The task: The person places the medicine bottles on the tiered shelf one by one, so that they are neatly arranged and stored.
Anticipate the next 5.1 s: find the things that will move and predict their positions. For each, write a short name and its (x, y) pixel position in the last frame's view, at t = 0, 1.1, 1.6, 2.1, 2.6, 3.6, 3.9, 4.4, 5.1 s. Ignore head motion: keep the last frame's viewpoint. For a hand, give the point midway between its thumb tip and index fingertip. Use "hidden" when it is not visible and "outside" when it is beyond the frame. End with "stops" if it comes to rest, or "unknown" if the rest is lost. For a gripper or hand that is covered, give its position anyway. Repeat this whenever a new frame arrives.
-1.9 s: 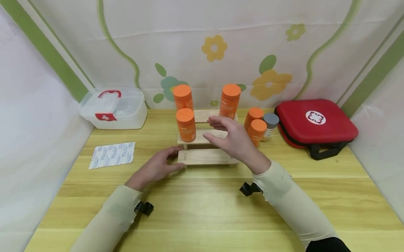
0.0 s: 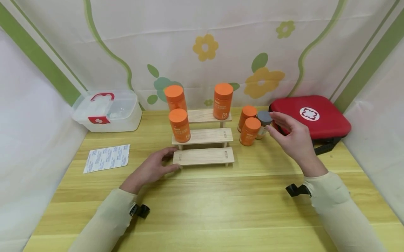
white medicine bottle with gray cap: (263, 124) (263, 123) (264, 123) (269, 124) (278, 123) (266, 119) (253, 119) (234, 121) (226, 124)
right hand: (270, 120) (268, 118) (269, 118) (276, 118) (286, 116) (276, 113) (263, 113) (242, 116) (232, 119)

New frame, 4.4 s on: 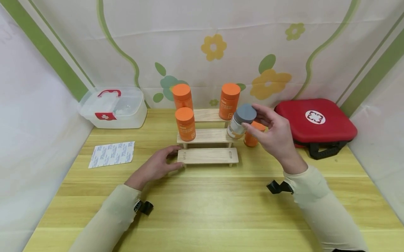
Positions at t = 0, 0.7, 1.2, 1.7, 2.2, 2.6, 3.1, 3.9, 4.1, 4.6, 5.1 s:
white medicine bottle with gray cap: (241, 122) (232, 124) stops
small orange medicine bottle: (252, 136) (252, 136) (252, 136) (252, 136) (252, 136) (252, 136) (256, 133) (256, 133) (256, 133) (260, 133) (259, 137)
right hand: (249, 116) (239, 119) (235, 117) (238, 119) (258, 119) (266, 123) (261, 128) (259, 128) (259, 129) (265, 130) (266, 135)

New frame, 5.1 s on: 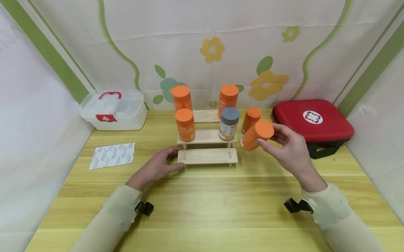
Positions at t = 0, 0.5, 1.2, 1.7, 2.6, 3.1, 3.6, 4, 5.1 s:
small orange medicine bottle: (257, 135) (240, 141) (210, 145) (194, 147) (187, 147) stops
right hand: (264, 135) (248, 141) (214, 144) (196, 145) (187, 146) (194, 147) (213, 147) (232, 146) (261, 121)

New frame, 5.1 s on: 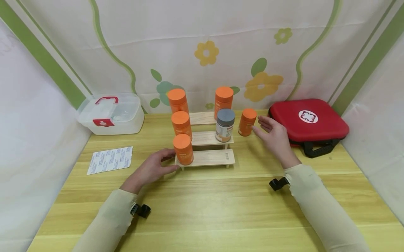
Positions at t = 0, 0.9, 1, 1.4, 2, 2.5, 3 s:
small orange medicine bottle: (247, 122) (247, 122) (247, 122) (250, 123) (254, 128) (253, 135) (239, 143)
right hand: (256, 121) (250, 117) (250, 117) (254, 119) (260, 125) (261, 133) (246, 142)

